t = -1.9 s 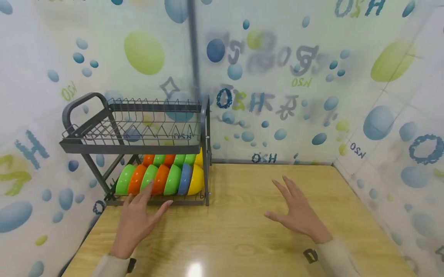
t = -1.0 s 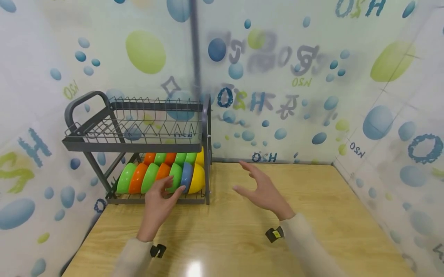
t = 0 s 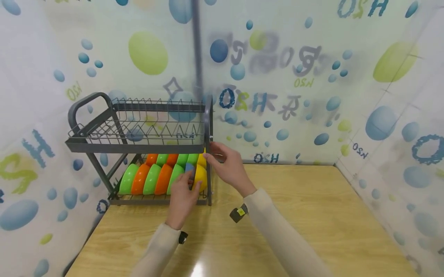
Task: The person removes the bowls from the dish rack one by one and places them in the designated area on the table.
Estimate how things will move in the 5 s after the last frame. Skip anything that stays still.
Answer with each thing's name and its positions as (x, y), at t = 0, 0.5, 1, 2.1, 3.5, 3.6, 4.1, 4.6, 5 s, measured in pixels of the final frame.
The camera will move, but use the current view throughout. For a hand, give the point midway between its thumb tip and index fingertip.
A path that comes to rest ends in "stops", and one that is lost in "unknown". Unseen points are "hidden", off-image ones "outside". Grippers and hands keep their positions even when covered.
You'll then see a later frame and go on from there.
yellow plastic bowl: (201, 178) (202, 177) (201, 178) (196, 174) (188, 172) (188, 173) (196, 182) (216, 192) (226, 199)
left hand: (193, 177) (196, 175) (196, 177) (186, 171) (174, 179) (174, 181) (183, 194) (203, 206) (211, 211)
right hand: (202, 149) (203, 149) (203, 149) (203, 149) (204, 150) (204, 150) (216, 167) (223, 199) (233, 213)

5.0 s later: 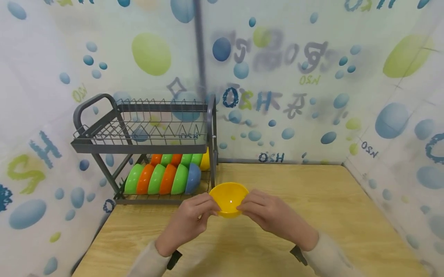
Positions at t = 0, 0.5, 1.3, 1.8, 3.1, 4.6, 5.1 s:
yellow plastic bowl: (229, 199) (237, 201) (254, 184) (269, 171) (281, 165) (284, 170) (286, 171)
left hand: (214, 212) (225, 216) (210, 175) (207, 158) stops
right hand: (236, 214) (243, 218) (259, 200) (273, 185) (281, 175) (272, 174) (257, 173)

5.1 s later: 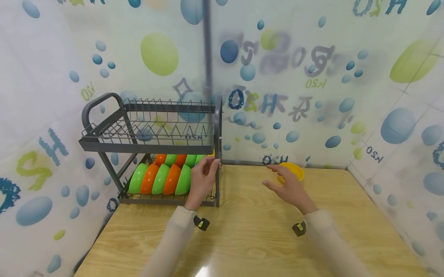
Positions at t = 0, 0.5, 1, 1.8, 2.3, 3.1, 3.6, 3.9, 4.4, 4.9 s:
left hand: (215, 161) (215, 160) (207, 166) (194, 174) (191, 177) (191, 178) (192, 178) (189, 179) (186, 185) (185, 193)
right hand: (262, 175) (245, 172) (227, 164) (211, 150) (211, 152) (210, 152) (211, 152) (211, 152) (211, 152) (216, 162)

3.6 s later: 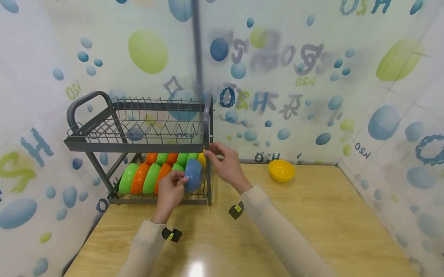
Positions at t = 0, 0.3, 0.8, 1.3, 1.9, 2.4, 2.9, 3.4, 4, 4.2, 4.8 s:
blue plastic bowl: (193, 175) (192, 174) (190, 177) (192, 183) (206, 189) (219, 195) (225, 191) (235, 178) (244, 166) (247, 165) (250, 168)
left hand: (183, 177) (180, 178) (176, 184) (176, 193) (190, 201) (201, 208) (211, 203) (203, 173) (205, 157) stops
right hand: (201, 150) (201, 151) (202, 151) (206, 160) (214, 196) (228, 210) (234, 207) (240, 193) (246, 179) stops

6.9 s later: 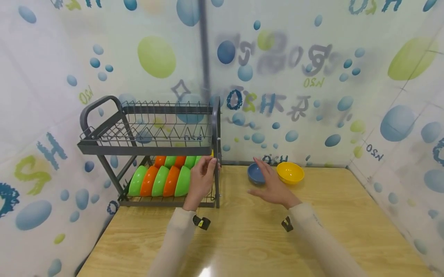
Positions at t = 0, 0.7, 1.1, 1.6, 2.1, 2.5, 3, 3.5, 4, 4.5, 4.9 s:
green plastic bowl: (182, 181) (182, 181) (182, 181) (182, 181) (187, 181) (187, 181) (190, 179) (197, 177) (198, 179) (199, 183) (207, 187)
left hand: (213, 160) (213, 160) (205, 162) (185, 170) (178, 176) (177, 179) (177, 180) (182, 179) (182, 185) (183, 191) (187, 196)
right hand: (247, 175) (232, 162) (222, 154) (212, 151) (208, 155) (208, 156) (208, 156) (209, 156) (209, 156) (215, 160) (217, 183)

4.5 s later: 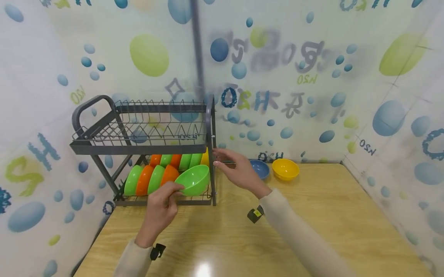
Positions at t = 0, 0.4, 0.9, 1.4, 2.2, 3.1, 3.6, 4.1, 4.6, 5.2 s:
green plastic bowl: (193, 181) (201, 185) (212, 192) (221, 196) (239, 181) (274, 181) (287, 188) (291, 192) stops
left hand: (178, 189) (182, 194) (196, 203) (205, 207) (206, 181) (210, 160) stops
right hand: (210, 158) (211, 181) (219, 205) (227, 210) (244, 196) (276, 193) (288, 199) (293, 205) (292, 205) (282, 195)

